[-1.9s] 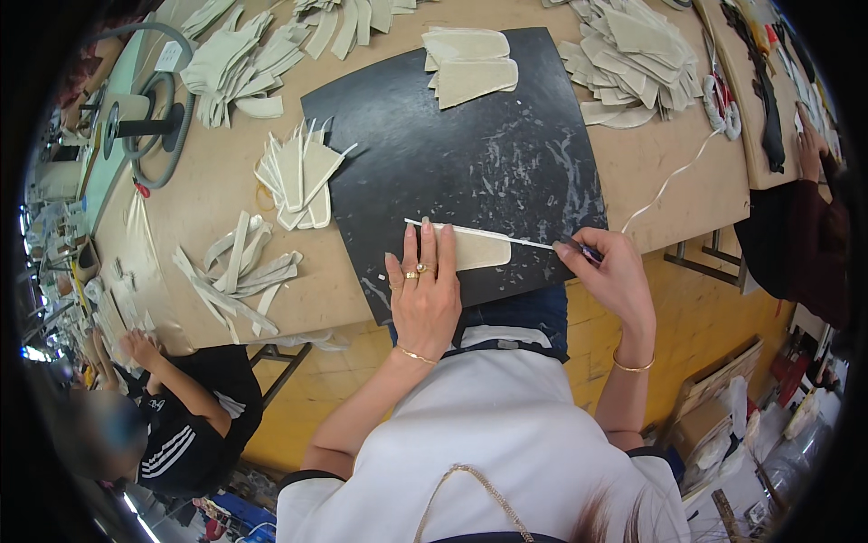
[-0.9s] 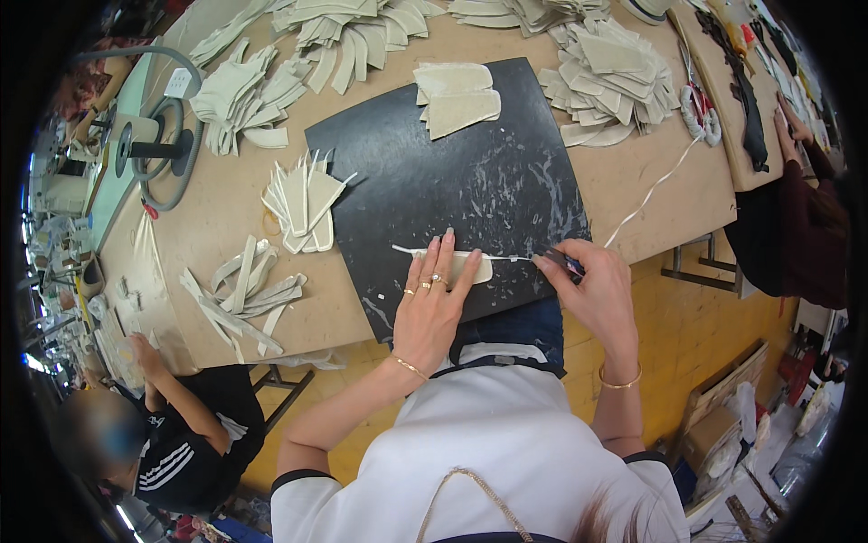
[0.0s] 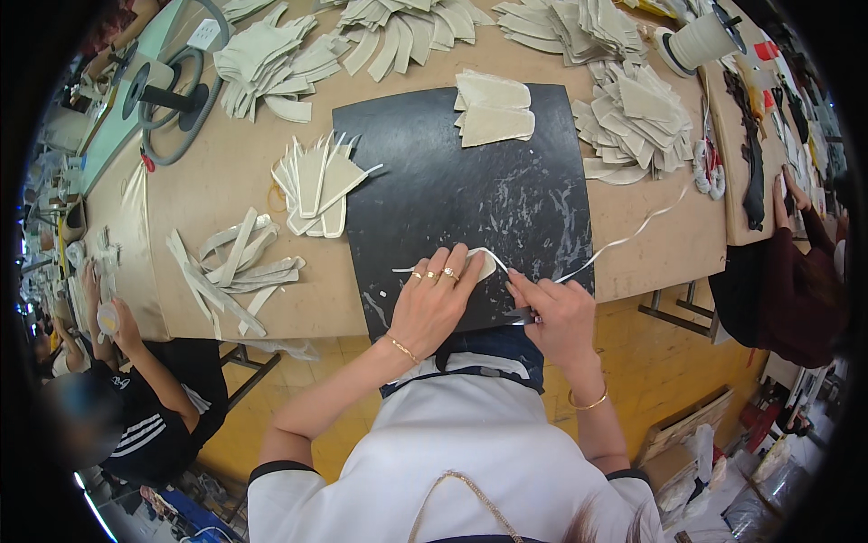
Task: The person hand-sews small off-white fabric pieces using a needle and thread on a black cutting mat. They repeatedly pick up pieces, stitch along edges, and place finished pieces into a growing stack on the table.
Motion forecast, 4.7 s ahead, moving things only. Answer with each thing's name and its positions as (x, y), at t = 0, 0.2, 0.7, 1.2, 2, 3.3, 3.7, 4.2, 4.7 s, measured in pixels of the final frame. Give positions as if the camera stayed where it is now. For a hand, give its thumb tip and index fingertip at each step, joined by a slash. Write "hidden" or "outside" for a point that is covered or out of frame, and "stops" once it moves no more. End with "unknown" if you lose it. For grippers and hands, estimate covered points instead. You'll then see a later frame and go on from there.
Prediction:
off-white tapered fabric piece: (469, 267) (473, 267) (475, 266) (470, 263) (457, 269) (438, 253) (448, 258) (468, 263) (477, 267)
thin white tape: (500, 265) (496, 272) (493, 272) (492, 271) (562, 279) (550, 263) (626, 310) (516, 301) (496, 273)
small blue-handled thread snips: (517, 278) hidden hidden hidden (641, 306) hidden hidden hidden (524, 291)
left hand: (457, 287)/(475, 253) (460, 286)/(473, 252) (460, 286)/(474, 252) (456, 284)/(494, 260) (445, 275)/(464, 240) (439, 277)/(462, 259) (441, 278)/(465, 256) (458, 299)/(485, 272) (458, 297)/(479, 270)
right hand: (518, 292)/(511, 271) (515, 316)/(500, 278) (518, 323)/(495, 277) (515, 325)/(494, 278) (626, 302)/(630, 283) (736, 200)/(732, 199) (701, 436)/(712, 436) (674, 351)/(684, 350) (502, 280)/(511, 286)

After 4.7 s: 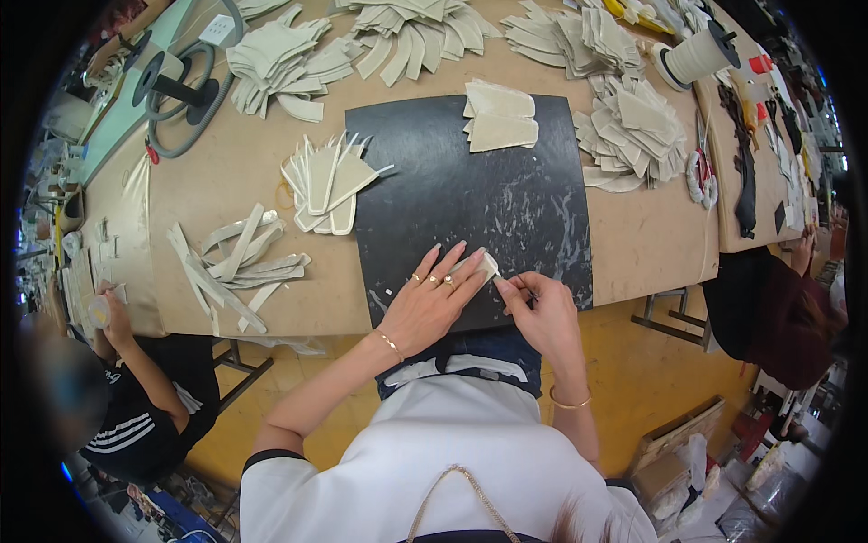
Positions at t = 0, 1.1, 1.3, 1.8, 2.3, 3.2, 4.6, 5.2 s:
off-white tapered fabric piece: (479, 270) (484, 269) (484, 269) (482, 268) (465, 283) (470, 280) (476, 269) (478, 272)
thin white tape: (498, 276) (502, 272) (499, 272) (498, 270) (494, 270) (486, 240) (472, 239) (469, 236)
small blue-handled thread snips: (525, 293) (529, 288) (526, 285) (523, 285) (509, 286) (521, 241) (488, 273) (487, 277)
left hand: (460, 299)/(482, 272) (461, 301)/(482, 271) (461, 299)/(482, 269) (460, 298)/(482, 269) (449, 279)/(488, 257) (457, 283)/(467, 251) (476, 285)/(456, 239) (472, 288)/(457, 238)
right hand: (504, 282)/(512, 289) (507, 277)/(520, 296) (506, 276)/(518, 293) (504, 276)/(517, 289) (503, 288)/(513, 285) (494, 242)/(512, 246) (496, 266)/(479, 250) (501, 266)/(473, 239)

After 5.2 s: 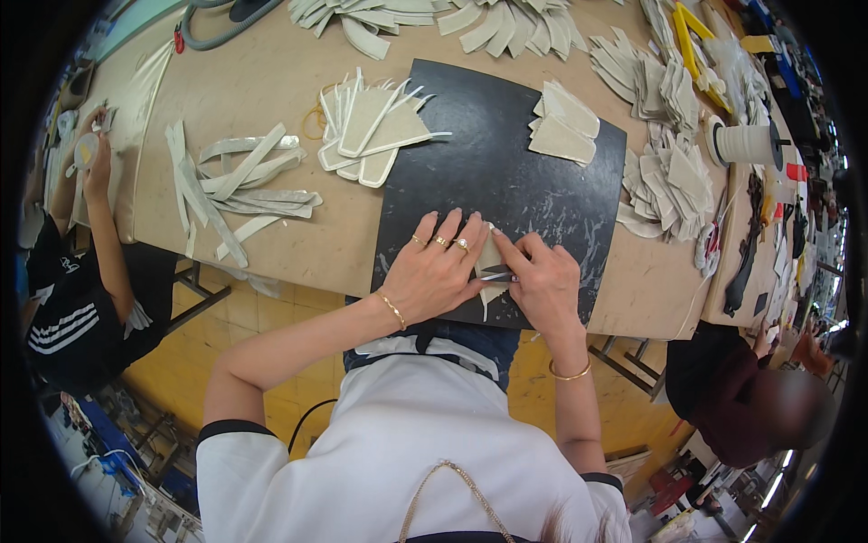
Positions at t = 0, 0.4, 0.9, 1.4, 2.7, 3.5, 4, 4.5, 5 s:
thin white tape: (491, 228) (491, 231) (493, 257) (484, 251) (525, 281) (521, 279) (522, 279) (525, 284) (513, 272)
small blue-handled thread snips: (498, 274) (483, 272) (526, 282) (517, 267) (566, 307) (556, 308) (553, 306) (555, 305) (543, 289)
left hand: (477, 280)/(480, 227) (476, 282)/(486, 226) (459, 296)/(469, 254) (457, 298)/(472, 261) (454, 291)/(467, 255) (443, 282)/(478, 250) (454, 288)/(499, 264) stops
right hand: (513, 268)/(497, 233) (507, 269)/(497, 232) (501, 268)/(509, 283) (494, 244)/(497, 264) (543, 294)/(543, 305) (538, 294)/(545, 294) (539, 295)/(544, 294) (533, 289)/(528, 307) (523, 279)/(529, 291)

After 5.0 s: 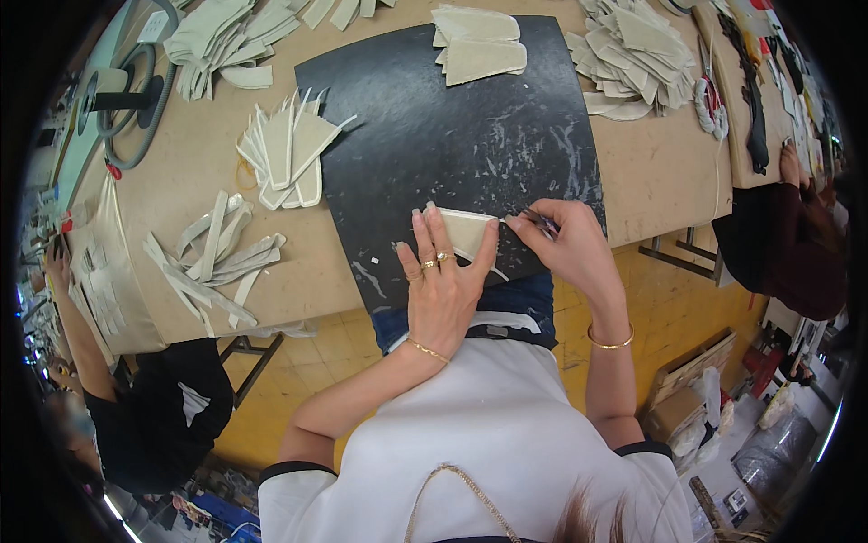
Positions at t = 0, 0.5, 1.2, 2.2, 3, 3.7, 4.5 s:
off-white tapered fabric piece: (465, 235) (466, 235) (406, 199) (407, 219) (281, 143) stops
off-white tapered fabric piece: (486, 61) (486, 61) (486, 61) (486, 61) (486, 61) (477, 72) (456, 204)
thin white tape: (500, 219) (530, 228) (502, 119) (503, 113) (613, 192) (640, 211) (624, 199)
small blue-handled thread snips: (541, 223) (584, 238) hidden hidden (531, 234) (604, 264) (556, 256)
left hand: (457, 259)/(490, 220) (452, 259)/(489, 219) (412, 225)/(390, 185) (415, 245)/(388, 214) (415, 78)/(409, 55) (467, 67)/(457, 58) (446, 197)/(440, 164)
right hand: (514, 222)/(529, 230) (565, 242)/(578, 248) (591, 113)/(609, 81) (497, 171)/(522, 130) (539, 242)/(541, 228) (600, 274)/(597, 256) (533, 278)/(535, 269)

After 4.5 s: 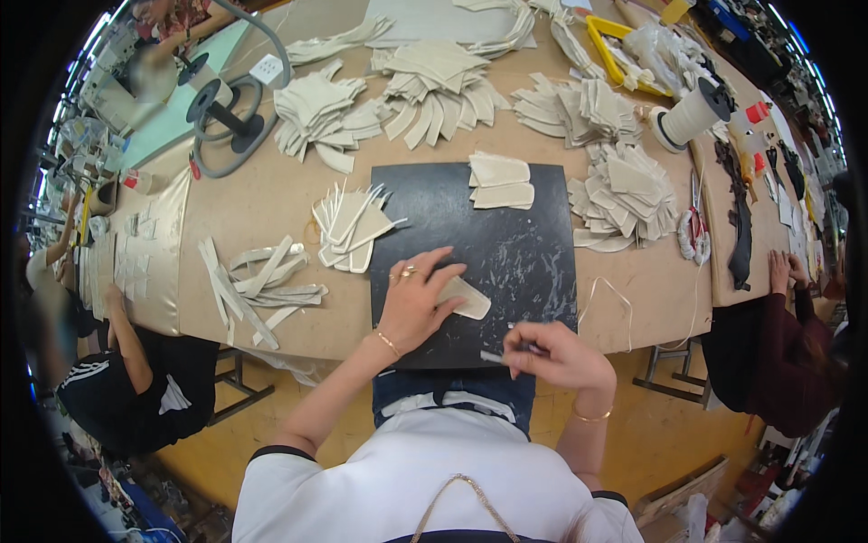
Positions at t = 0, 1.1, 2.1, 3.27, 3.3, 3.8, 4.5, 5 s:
off-white tapered fabric piece: (462, 297) (458, 320) (451, 320) (463, 327) (464, 327) (462, 325) (460, 325) (447, 303)
thin white tape: (586, 307) (468, 326) (453, 304) (460, 308) (464, 310) (509, 338) (508, 336) (494, 294)
small blue-handled thread snips: (529, 348) (509, 331) (488, 319) (501, 319) (504, 320) (553, 352) (547, 349) (539, 312)
left hand: (457, 294)/(457, 268) (442, 347)/(440, 314) (435, 299)/(431, 296) (438, 347)/(451, 321) (438, 347)/(450, 321) (443, 343)/(447, 306) (445, 343)/(482, 322) (437, 328)/(462, 296)
right hand: (509, 361)/(512, 356) (482, 332)/(487, 336) (471, 317)/(483, 323) (479, 316)/(493, 323) (483, 317)/(497, 324) (534, 351)/(543, 363) (529, 347)/(538, 358) (524, 312)/(531, 310)

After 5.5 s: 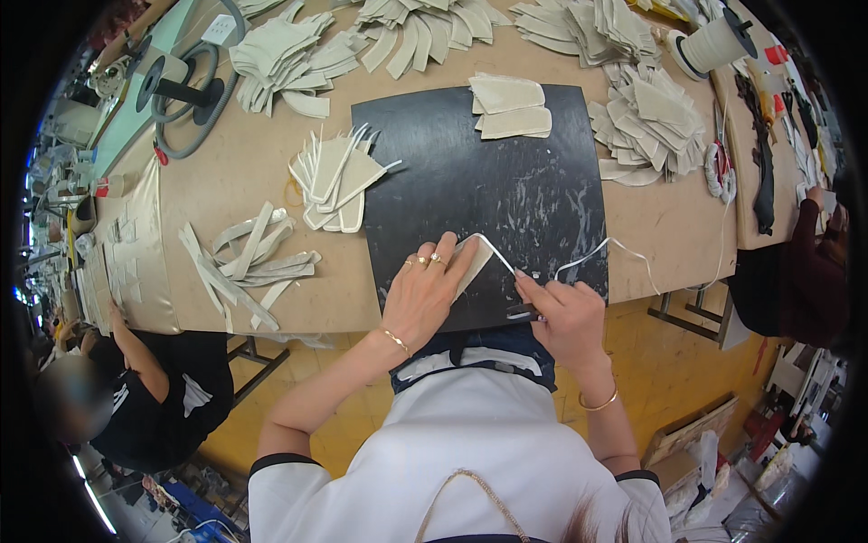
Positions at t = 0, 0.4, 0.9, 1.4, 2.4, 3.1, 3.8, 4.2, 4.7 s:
thin white tape: (502, 258) (496, 266) (498, 268) (497, 269) (473, 224) (465, 230) (455, 227) (470, 231) (473, 232)
small blue-handled thread snips: (529, 285) hidden hidden hidden (500, 229) (504, 228) (487, 227) (503, 233) (507, 234)
left hand: (446, 279)/(469, 239) (449, 278)/(470, 237) (451, 277)/(471, 237) (445, 278)/(483, 241) (446, 275)/(462, 240) (447, 282)/(465, 246) (463, 275)/(449, 230) (460, 275)/(450, 231) (460, 278)/(465, 236)
right hand: (533, 303)/(517, 273) (530, 317)/(506, 281) (530, 318)/(508, 281) (530, 321)/(507, 283) (479, 235)/(494, 219) (473, 222)/(494, 227) (461, 228)/(484, 234) (479, 233)/(502, 245) (481, 232)/(504, 242)

